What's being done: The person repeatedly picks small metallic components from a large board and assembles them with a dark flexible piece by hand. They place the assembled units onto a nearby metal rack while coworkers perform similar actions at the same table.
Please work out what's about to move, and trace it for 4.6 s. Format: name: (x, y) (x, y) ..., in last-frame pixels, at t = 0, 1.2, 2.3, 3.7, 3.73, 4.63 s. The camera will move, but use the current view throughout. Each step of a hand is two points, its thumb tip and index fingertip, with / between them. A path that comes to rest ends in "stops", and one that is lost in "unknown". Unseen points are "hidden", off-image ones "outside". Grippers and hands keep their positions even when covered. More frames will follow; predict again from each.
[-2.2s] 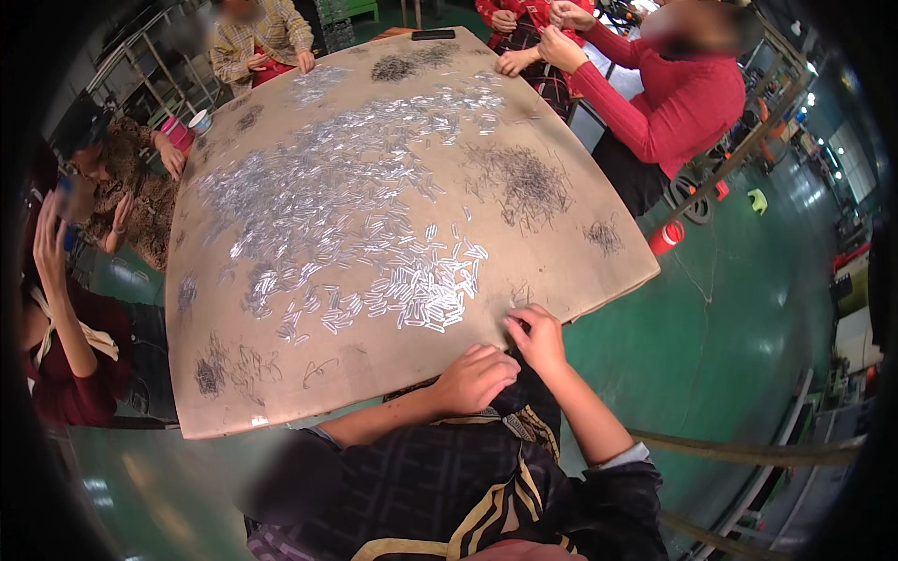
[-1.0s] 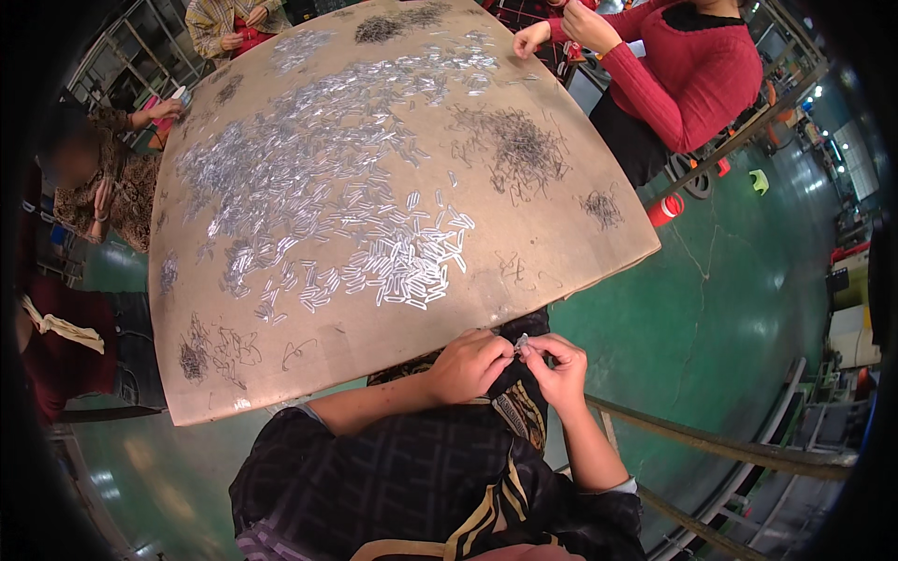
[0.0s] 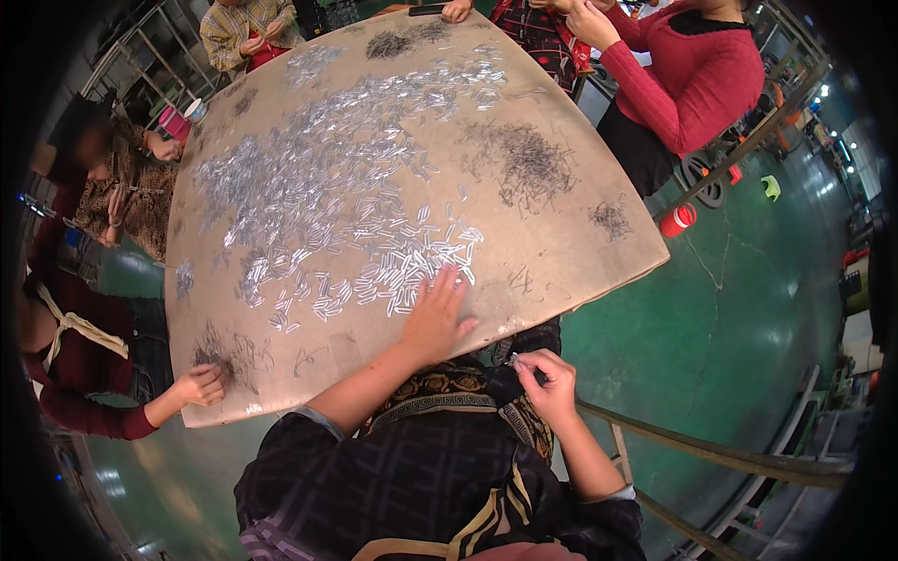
small silver metal clip: hidden hidden (468, 304) (520, 330) (520, 329) (521, 340)
left hand: (474, 321)/(465, 278) (503, 353)/(502, 350) (495, 372)/(497, 368) (505, 359)/(505, 354) (504, 358)/(504, 352) (503, 291)/(501, 287)
right hand: (519, 365)/(519, 359) (508, 361)/(509, 355) (472, 315)/(471, 305) (521, 330)/(521, 319) (522, 332)/(522, 321) (524, 347)/(525, 337)

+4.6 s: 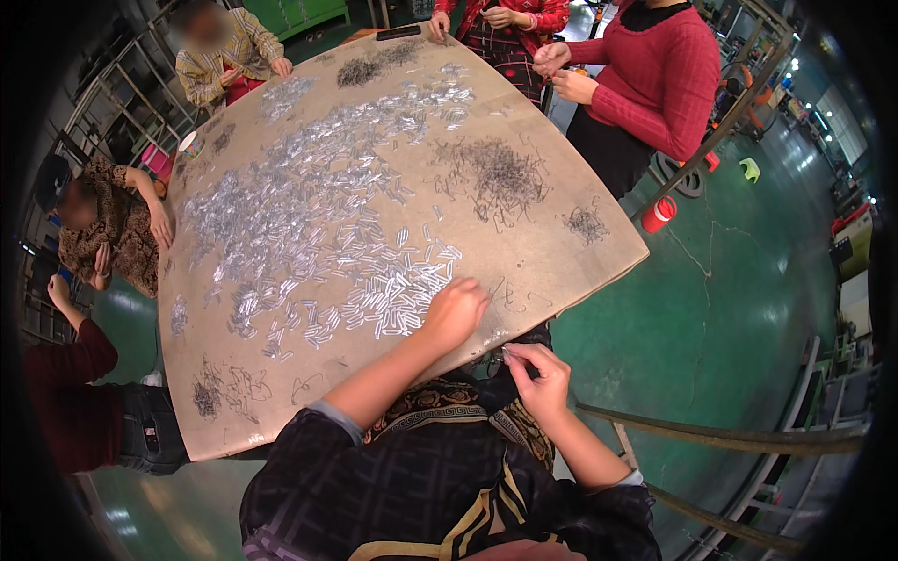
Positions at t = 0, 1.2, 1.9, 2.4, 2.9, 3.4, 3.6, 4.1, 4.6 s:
small silver metal clip: hidden hidden (463, 314) (462, 315) (463, 318) (461, 320) (478, 322) (493, 346) (503, 360)
left hand: (485, 305)/(483, 301) (501, 348)/(500, 347) (486, 381)/(488, 377) (488, 381)/(489, 376) (486, 378)/(485, 374) (485, 377)/(484, 373) (485, 373)/(484, 368) (484, 364)/(481, 360) (481, 334)/(476, 331)
right hand: (509, 357)/(509, 347) (510, 357)/(515, 334) (479, 329)/(482, 317) (466, 318)/(469, 314) (471, 324)/(473, 314) (464, 324)/(464, 315) (479, 330)/(480, 324) (500, 354)/(501, 345) (510, 369)/(511, 362)

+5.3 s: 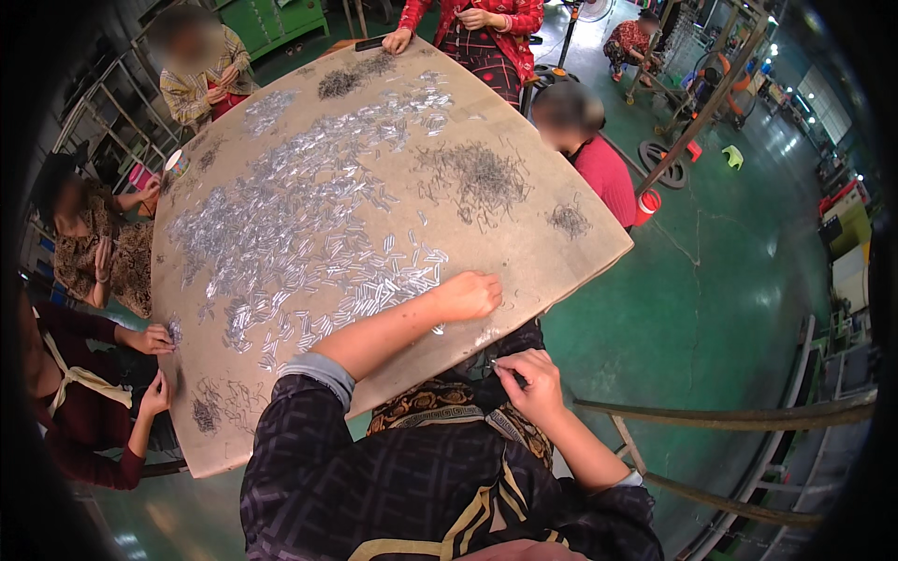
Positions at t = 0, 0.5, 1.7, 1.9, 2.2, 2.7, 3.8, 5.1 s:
chain of dark wire hooks and metal clips: (485, 369) (488, 365) (537, 337) (613, 324) (699, 349) (771, 431) hidden hidden
small silver metal clip: (494, 362) (499, 358) (580, 322) (672, 304) (806, 318) hidden hidden hidden
left hand: (487, 305)/(484, 301) (492, 338)/(493, 332) (487, 318)/(487, 312) (484, 318)/(486, 312) (479, 317)/(481, 313) (476, 313)/(478, 308) (473, 314)/(476, 310) (467, 307)/(470, 303)
right hand: (500, 369)/(502, 365) (504, 364)/(507, 361) (576, 324)/(589, 323) (669, 305)/(677, 307) (812, 322)/(812, 319) unknown

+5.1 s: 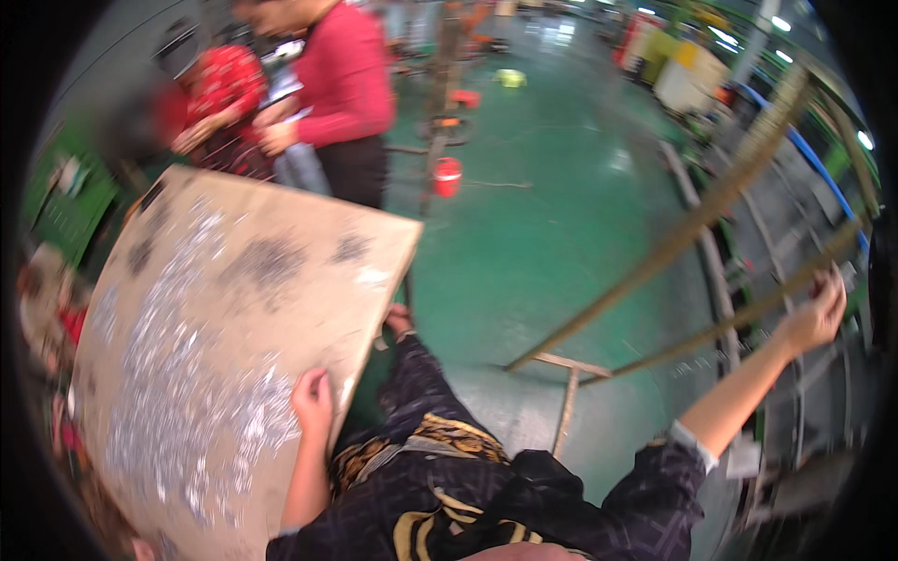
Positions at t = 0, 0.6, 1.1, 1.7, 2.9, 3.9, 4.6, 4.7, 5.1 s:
left hand: (324, 377)/(324, 372) (332, 362)/(332, 361) (320, 364)/(317, 358) (314, 377)/(308, 373) (311, 392)/(309, 392) (305, 404)/(300, 407) (328, 389)/(322, 389) stops
right hand: (835, 278)/(834, 262) (369, 372)/(370, 366) (358, 413)/(345, 393) (340, 387)/(325, 360) (323, 386)/(324, 381) (320, 388)/(320, 381) (325, 376)/(324, 372) stops

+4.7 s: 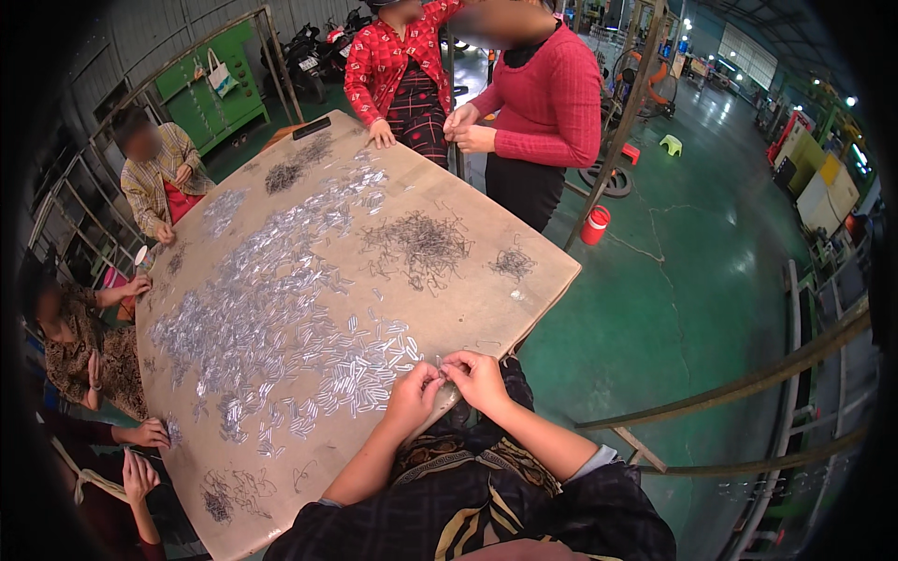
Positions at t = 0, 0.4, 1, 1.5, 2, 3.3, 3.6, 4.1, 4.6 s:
small silver metal clip: (439, 370) (439, 371) (487, 339) (522, 338) (530, 347) (522, 358) stops
bunch of dark wire hooks: hidden hidden (421, 268) (437, 307) (441, 316) (449, 305) (446, 304) (456, 293) (438, 303)
left hand: (439, 381)/(434, 379) (436, 381)/(431, 378) (417, 291)/(422, 276) (425, 301)/(435, 289) (446, 283)/(457, 274) (437, 320)/(439, 316) (434, 312)/(437, 310) (448, 301)/(448, 300) (470, 270)/(473, 264)
right hand: (444, 368)/(444, 363) (444, 367)/(442, 361) (495, 341)/(494, 337) (527, 340)/(527, 338) (535, 350)/(536, 347) (529, 363)/(530, 357) stops

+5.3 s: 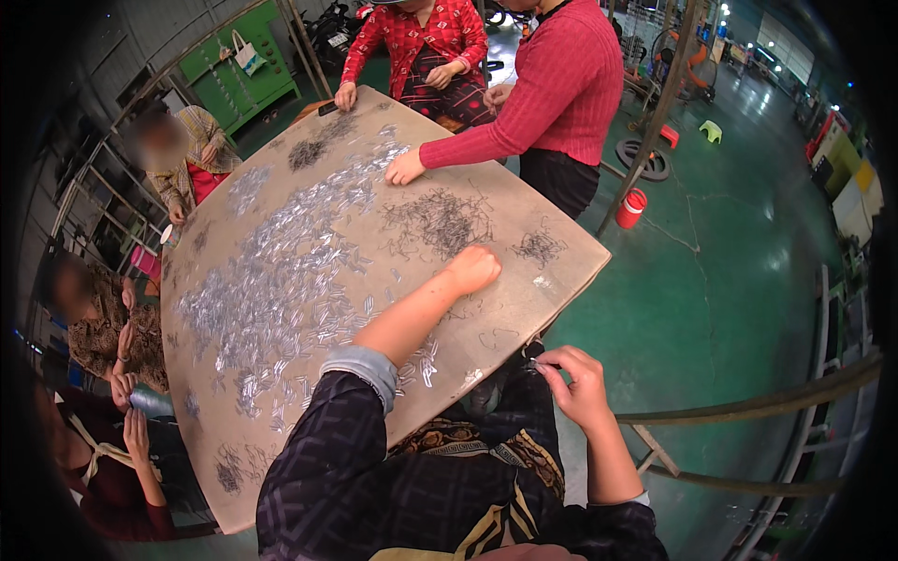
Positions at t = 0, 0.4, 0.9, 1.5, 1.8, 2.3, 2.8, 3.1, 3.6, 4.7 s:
small silver metal clip: (533, 360) (532, 371) (530, 364) (536, 367) (531, 366) (526, 368) (516, 374) (499, 386) (486, 395) hidden
single dark wire hook: hidden hidden hidden hidden hidden hidden (484, 315) (486, 385) (480, 395) hidden
left hand: (488, 271)/(484, 270) (523, 309)/(521, 307) (485, 356)/(481, 351) (491, 301)/(489, 300) (499, 325)/(497, 324) (488, 315)/(484, 314) (489, 320)/(489, 321) (483, 390)/(481, 387) (477, 397)/(478, 391) (479, 422)/(478, 418)
right hand: (540, 369)/(542, 364) (542, 376)/(543, 370) (538, 368)/(538, 362) (543, 371)/(544, 364) (539, 368)/(539, 362) (535, 371)/(536, 365) (522, 377)/(523, 373) (508, 388)/(507, 385) (493, 399)/(492, 394) (447, 358)/(452, 353)

